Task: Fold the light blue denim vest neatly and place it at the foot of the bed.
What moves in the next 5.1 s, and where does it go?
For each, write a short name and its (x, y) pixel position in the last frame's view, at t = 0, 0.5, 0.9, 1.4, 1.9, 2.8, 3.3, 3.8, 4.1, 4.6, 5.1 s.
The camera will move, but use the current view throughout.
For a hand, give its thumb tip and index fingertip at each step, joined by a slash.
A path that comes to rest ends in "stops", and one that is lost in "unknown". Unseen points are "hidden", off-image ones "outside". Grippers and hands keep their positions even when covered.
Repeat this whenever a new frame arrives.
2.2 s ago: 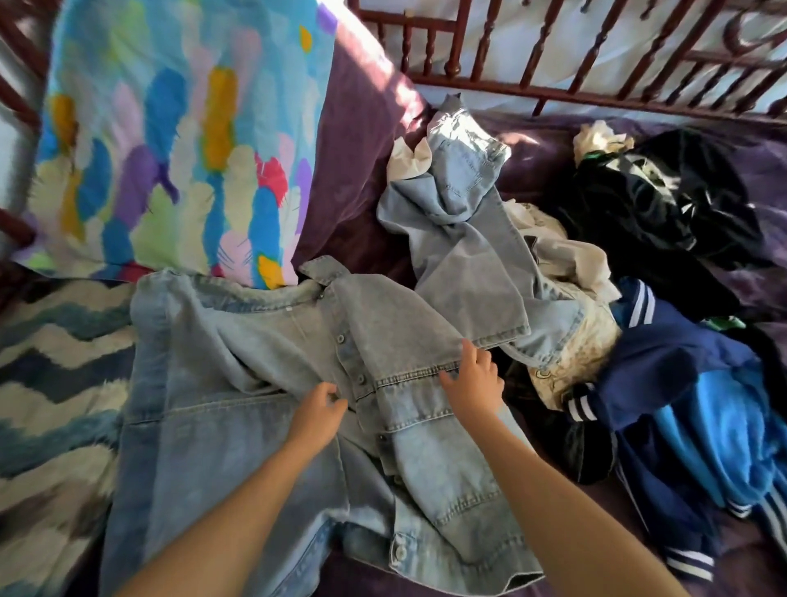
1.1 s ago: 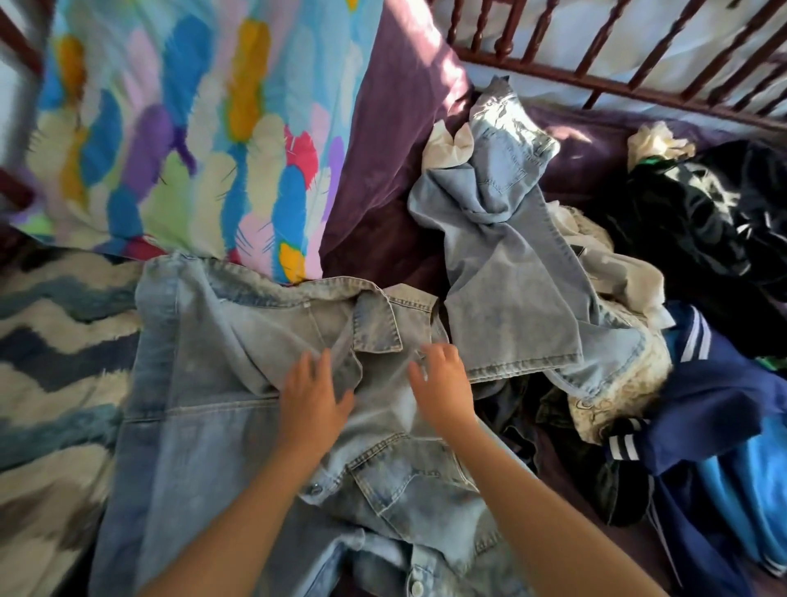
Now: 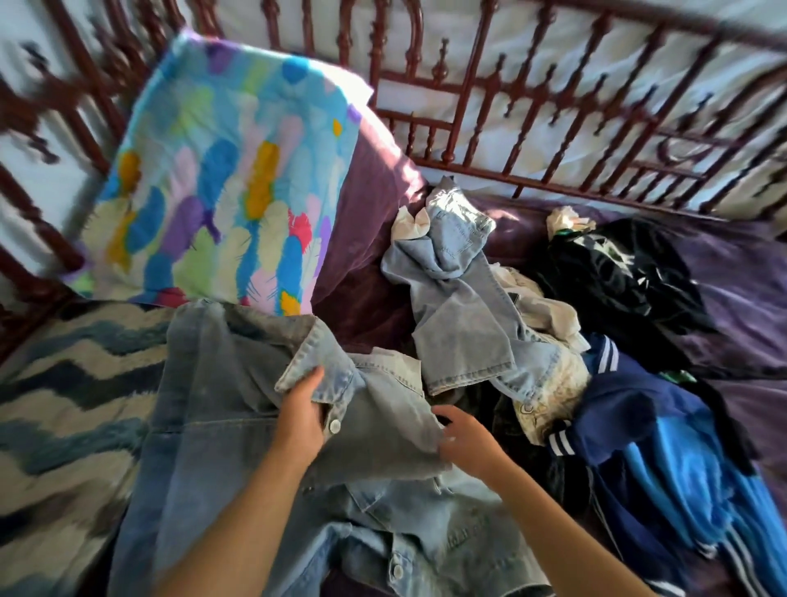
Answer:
light blue denim vest: (332, 455) (273, 500) (293, 484) (326, 471) (463, 477) (507, 467) (524, 460) (550, 462) (531, 463) (517, 464) (552, 500)
left hand: (321, 365)/(349, 361) (263, 456)/(284, 443) (241, 431)/(249, 424) (291, 348)/(283, 316) (561, 228)/(582, 220) (482, 443)/(448, 449) (495, 391)/(496, 393) (565, 372)/(541, 347) (446, 491)/(432, 451) (397, 533)/(366, 515) outside
right hand: (441, 445)/(428, 409) (305, 449)/(298, 411) (382, 383)/(381, 387) (463, 358)/(454, 349) (752, 297)/(773, 288) (575, 461)/(586, 439) outside/(559, 582) outside (578, 595)/(577, 574) outside outside

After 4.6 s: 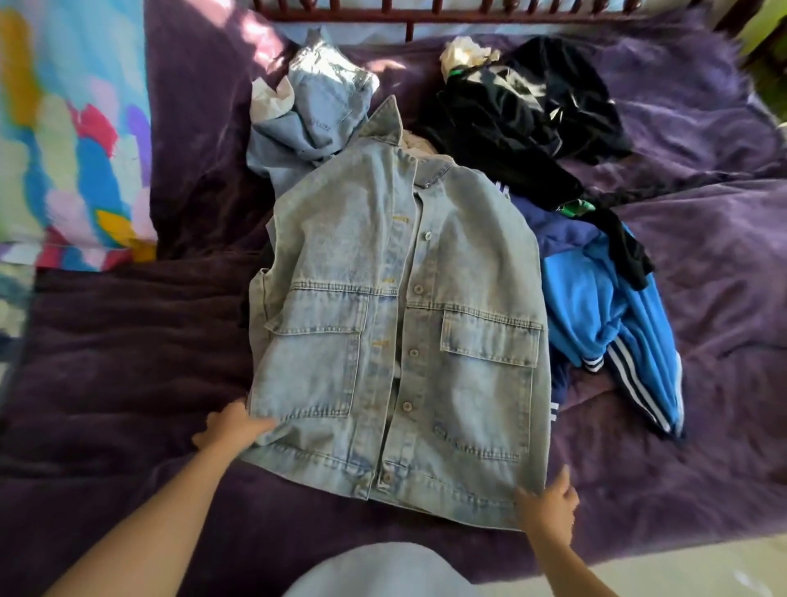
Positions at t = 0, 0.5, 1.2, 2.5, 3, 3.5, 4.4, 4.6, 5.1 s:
light blue denim vest: (400, 332) (413, 357) (385, 384) (414, 282) (409, 280) (409, 291) (413, 311) (410, 329) (419, 364)
left hand: (279, 421)/(252, 414) (272, 491)/(271, 477) (250, 536)/(196, 454) (356, 147)/(345, 155) (369, 101)/(364, 92) (362, 172)/(356, 167) (336, 346)/(279, 353) (317, 414)/(281, 418) (261, 556)/(266, 527)
right hand: (513, 488)/(563, 469) (591, 526)/(593, 527) (535, 525)/(569, 497) (451, 179)/(453, 170) (467, 157)/(490, 149) (445, 202)/(453, 197) (530, 354)/(557, 349) (525, 415)/(556, 397) (568, 504)/(565, 503)

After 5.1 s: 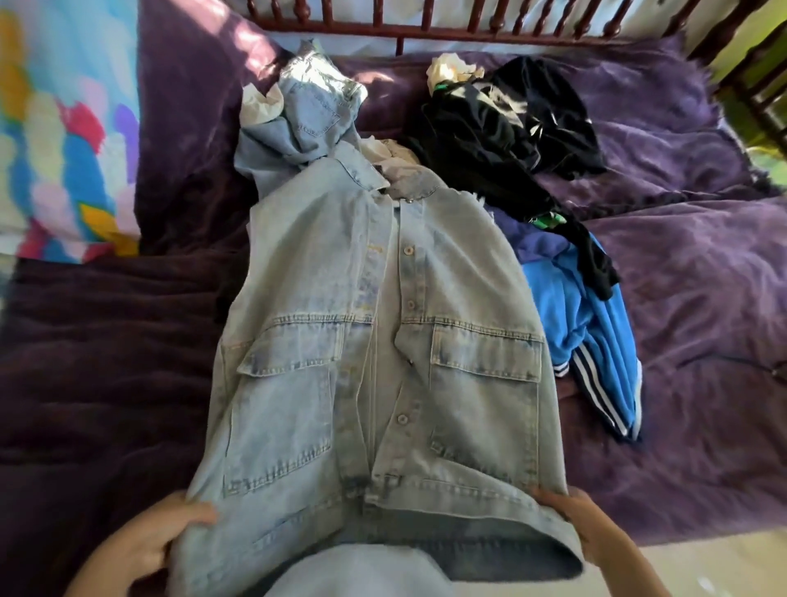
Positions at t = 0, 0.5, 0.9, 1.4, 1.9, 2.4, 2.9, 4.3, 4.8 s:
light blue denim vest: (387, 363) (382, 366) (385, 321) (384, 292) (384, 318) (387, 361) (378, 346) (370, 463) (361, 486)
left hand: (220, 542)/(228, 515) (261, 398)/(214, 361) (317, 229)/(293, 202) (333, 185)/(325, 184) (287, 219)/(314, 206) (285, 336)/(287, 293) (221, 250)/(236, 245) (162, 527)/(205, 471) (189, 534)/(216, 476)
right hand: (524, 501)/(522, 500) (497, 386)/(516, 361) (464, 244)/(476, 226) (459, 200)/(459, 207) (496, 257)/(503, 240) (473, 297)/(470, 271) (495, 289)/(516, 288) (540, 475)/(536, 475) outside/(526, 567)

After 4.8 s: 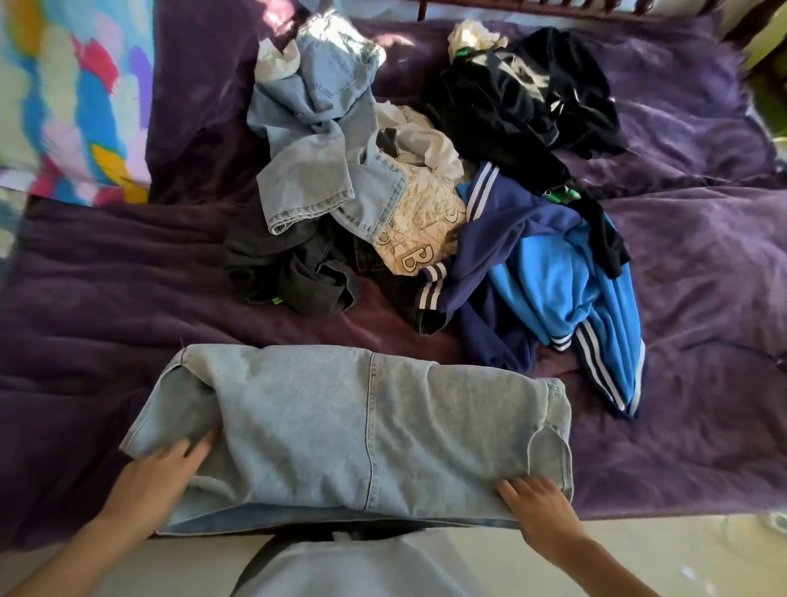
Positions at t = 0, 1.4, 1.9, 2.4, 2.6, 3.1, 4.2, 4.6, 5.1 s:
light blue denim vest: (357, 437) (358, 439) (257, 437) (250, 428) (254, 424) (268, 414) outside outside outside
left hand: (187, 468)/(216, 416) (386, 491)/(368, 449) (94, 417)/(185, 392) (159, 479)/(116, 416) (227, 565)/(245, 480) (217, 478)/(253, 439) outside outside outside
right hand: (541, 570)/(514, 525) (512, 441)/(528, 420) (189, 407)/(201, 350) outside/(289, 494) (302, 580)/(293, 485) (363, 511)/(340, 460) outside outside outside

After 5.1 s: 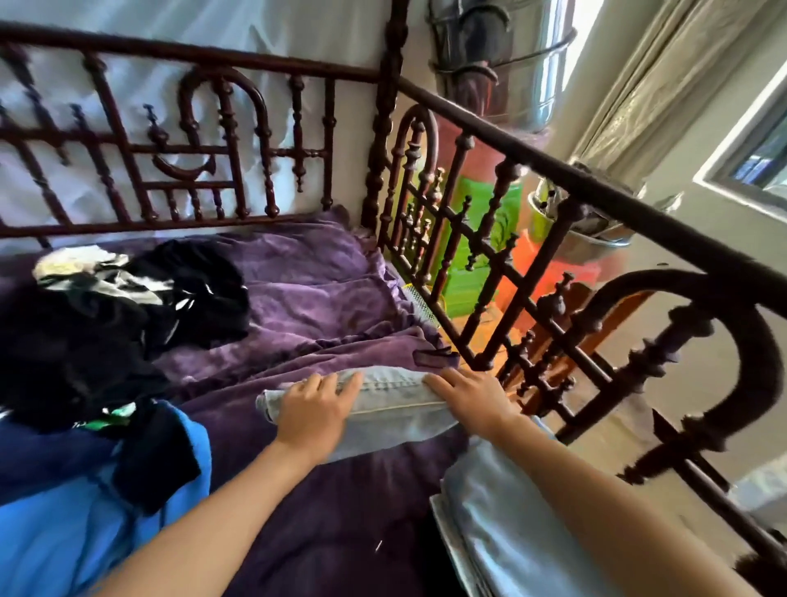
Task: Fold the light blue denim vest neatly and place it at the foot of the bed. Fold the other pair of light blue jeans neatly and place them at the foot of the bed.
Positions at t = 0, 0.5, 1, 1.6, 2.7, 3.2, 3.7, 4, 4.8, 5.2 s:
light blue denim vest: (375, 412) (433, 395) (427, 422) stops
left hand: (324, 410)/(349, 384) (430, 436)/(423, 428) (347, 414)/(338, 398) outside unknown
right hand: (450, 399)/(434, 387) (509, 405)/(496, 389) (404, 381)/(387, 367) outside/(98, 585) unknown

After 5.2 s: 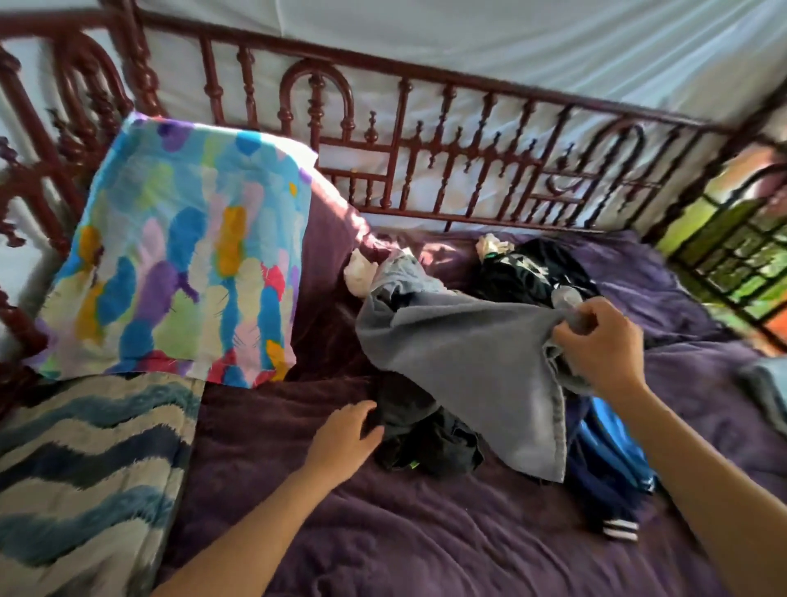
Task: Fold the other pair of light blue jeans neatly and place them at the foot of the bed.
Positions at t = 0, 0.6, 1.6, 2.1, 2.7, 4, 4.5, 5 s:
light blue jeans: (473, 357) (569, 395) (505, 427) (472, 408) (457, 414) (387, 546) (389, 556) (380, 569)
left hand: (382, 422)/(374, 394) (520, 392)/(489, 320) (396, 459)/(385, 442) (285, 438)/(286, 429) (262, 437)/(258, 429) outside (211, 492)/(204, 483) (231, 476)/(209, 452)
right hand: (558, 324)/(574, 327) outside (524, 427)/(522, 424) (448, 389)/(451, 385) (332, 494)/(302, 473) outside (348, 573)/(357, 543) (307, 524)/(319, 483)

